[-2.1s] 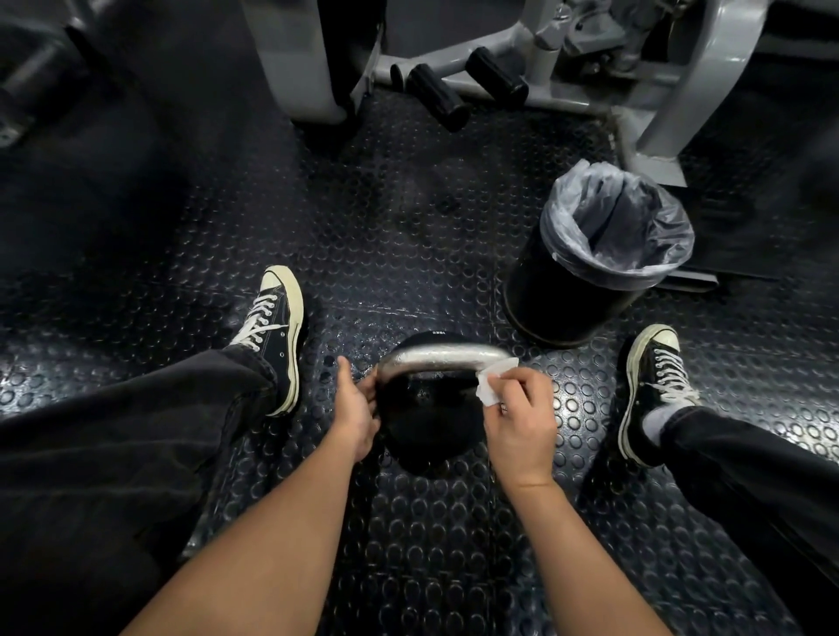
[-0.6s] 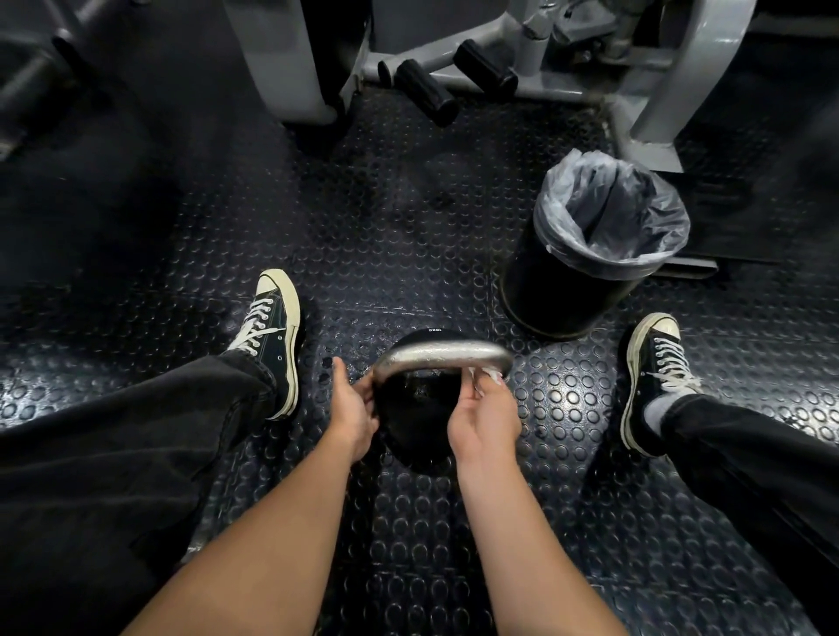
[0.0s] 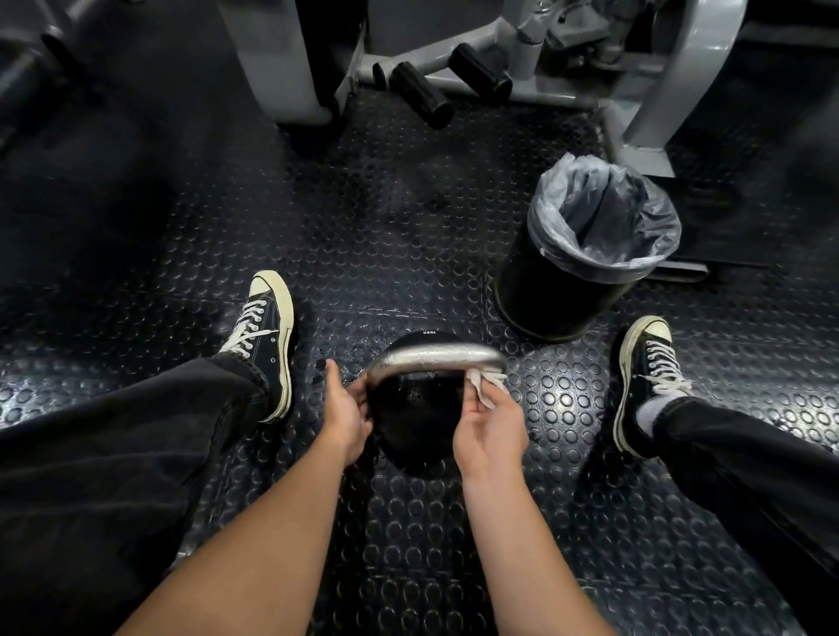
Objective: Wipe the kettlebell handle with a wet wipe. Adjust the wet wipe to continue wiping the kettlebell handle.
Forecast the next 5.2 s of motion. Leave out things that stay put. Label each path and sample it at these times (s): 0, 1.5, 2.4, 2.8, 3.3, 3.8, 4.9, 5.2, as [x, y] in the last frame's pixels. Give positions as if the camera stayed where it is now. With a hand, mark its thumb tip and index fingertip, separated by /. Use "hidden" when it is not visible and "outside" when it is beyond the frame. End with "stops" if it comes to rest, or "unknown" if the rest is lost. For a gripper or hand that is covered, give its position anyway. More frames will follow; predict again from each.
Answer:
white wet wipe: [486, 384] [481, 384] [483, 374] [483, 377] [556, 346] outside hidden hidden
left hand: [333, 363]/[385, 373] [328, 361]/[382, 372] [330, 362]/[381, 372] [331, 362]/[380, 376] [343, 293]/[367, 306] outside unknown
right hand: [475, 386]/[482, 378] [468, 383]/[470, 375] [467, 379]/[475, 373] [470, 382]/[478, 376] [547, 354]/[548, 345] outside unknown

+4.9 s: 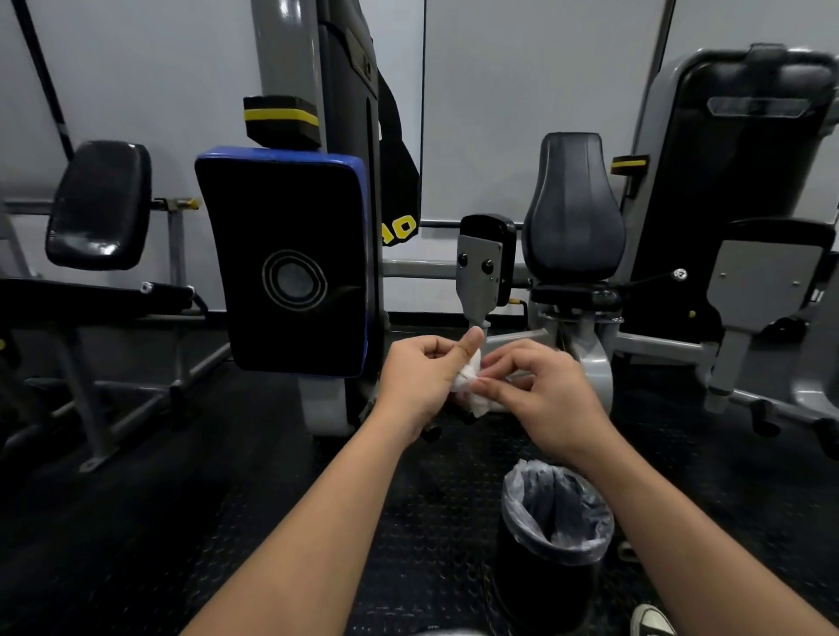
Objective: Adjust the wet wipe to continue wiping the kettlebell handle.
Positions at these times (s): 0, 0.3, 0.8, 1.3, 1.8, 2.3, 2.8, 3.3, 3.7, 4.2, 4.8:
white wet wipe: [472, 386] [481, 374] [489, 385] [479, 385] [495, 382] [514, 437] [503, 428] [484, 410] [484, 395] [478, 394] [448, 515]
left hand: [484, 329]/[475, 363] [477, 334]/[470, 360] [483, 362]/[486, 381] [485, 348]/[490, 377] [468, 393]/[448, 402] [496, 455]/[509, 444] [506, 391]/[508, 406] [483, 365]/[482, 367] [487, 395]/[468, 366] [480, 399]/[474, 388] [442, 513]/[443, 505]
right hand: [468, 386]/[480, 384] [498, 348]/[499, 363] [516, 343]/[506, 351] [469, 420]/[479, 384] [566, 332]/[561, 343] [541, 380]/[530, 388] [559, 390]/[551, 425] [518, 379]/[510, 369] [496, 405]/[484, 376] [504, 385]/[491, 361] [453, 508]/[454, 494]

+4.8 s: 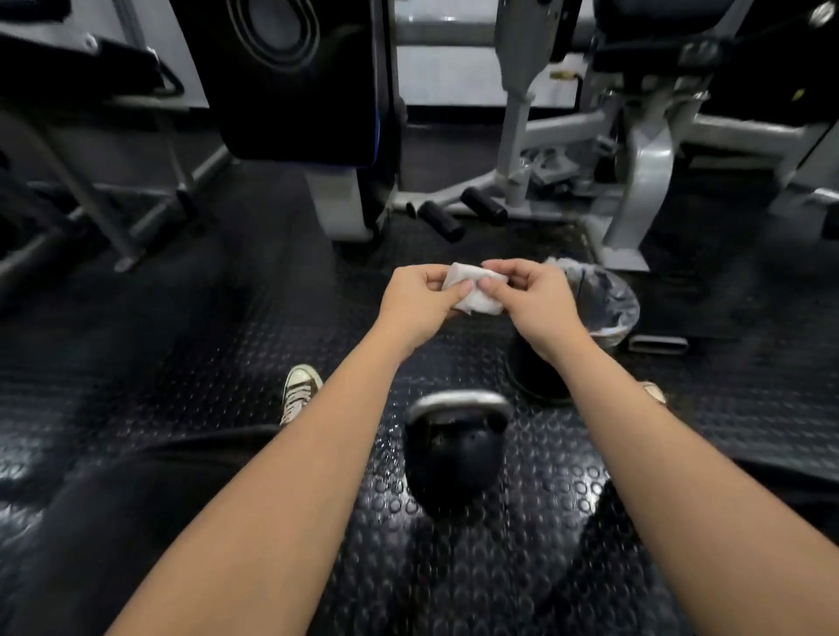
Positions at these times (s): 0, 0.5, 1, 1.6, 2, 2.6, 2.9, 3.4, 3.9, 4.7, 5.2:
white wet wipe: [475, 288] [394, 401] [406, 403] [400, 412] [400, 419] [402, 410] [400, 422] [405, 405] [402, 417] [404, 429] [403, 432]
left hand: [469, 285]/[470, 279] [386, 398]/[388, 400] [400, 406]/[410, 412] [395, 414]/[405, 433] [394, 417]/[411, 423] [399, 408]/[414, 420] [395, 421]/[414, 422] [400, 403]/[415, 415] [395, 419]/[411, 420] [408, 435]/[417, 431] [404, 436]/[410, 428]
right hand: [481, 282]/[482, 269] [508, 382]/[506, 386] [509, 380]/[495, 407] [521, 381]/[495, 399] [530, 389]/[499, 411] [523, 385]/[500, 408] [520, 388]/[495, 408] stops

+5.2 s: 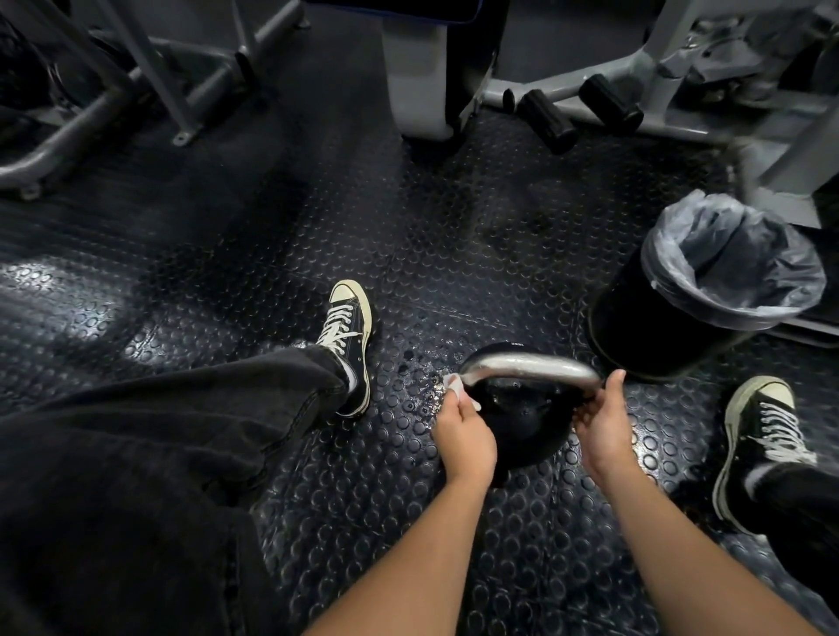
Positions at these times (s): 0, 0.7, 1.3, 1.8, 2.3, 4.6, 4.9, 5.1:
white wet wipe: [456, 387] [458, 384] [457, 381] [468, 384] [477, 389] hidden [478, 388] [481, 389]
left hand: [457, 393]/[465, 382] [464, 390]/[476, 385] [462, 387]/[463, 371] [466, 387]/[484, 382] [466, 393]/[470, 388] unknown

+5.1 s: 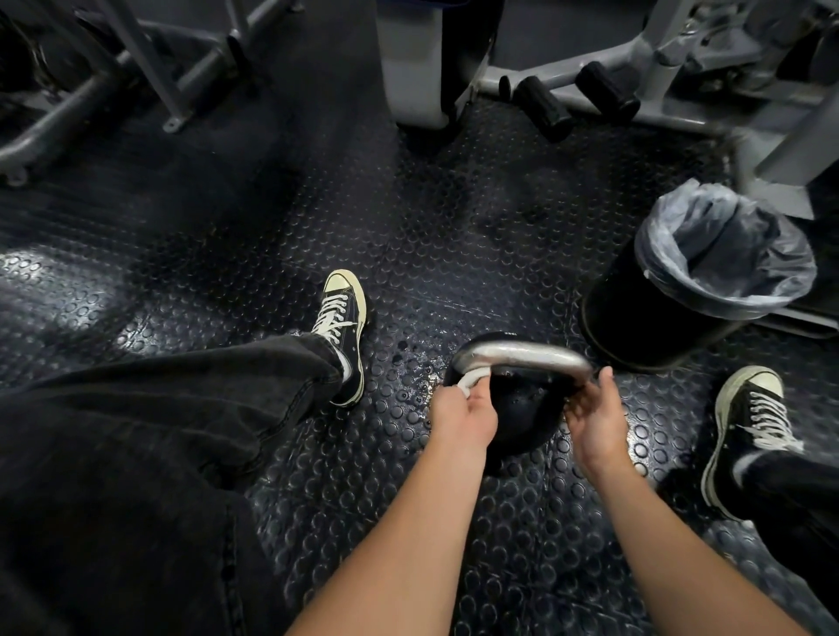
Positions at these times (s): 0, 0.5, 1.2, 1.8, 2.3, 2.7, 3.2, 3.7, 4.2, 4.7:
white wet wipe: [473, 378] [468, 378] [484, 319] [491, 332] [498, 330] [493, 332] [492, 331] [480, 334] [491, 330] [488, 331]
left hand: [471, 398]/[473, 394] [460, 387]/[456, 381] [479, 305]/[470, 325] [484, 325]/[471, 347] [490, 322]/[477, 349] [486, 323]/[475, 352] [479, 326]/[474, 353] [468, 331]/[476, 358] stops

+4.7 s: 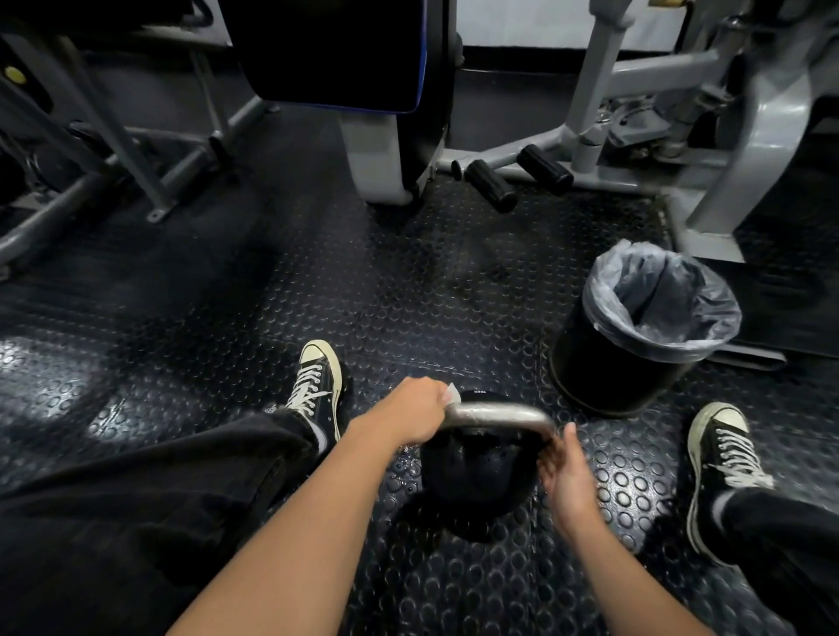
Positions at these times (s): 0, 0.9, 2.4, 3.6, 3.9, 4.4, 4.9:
white wet wipe: [451, 395] [446, 397] [440, 407] [445, 405] [435, 410] [434, 421] [438, 414]
left hand: [434, 398]/[441, 416] [433, 396]/[431, 417] [437, 417]/[447, 396] [451, 432]/[453, 398] [444, 437]/[443, 404] [446, 453]/[441, 414] [449, 451]/[446, 407]

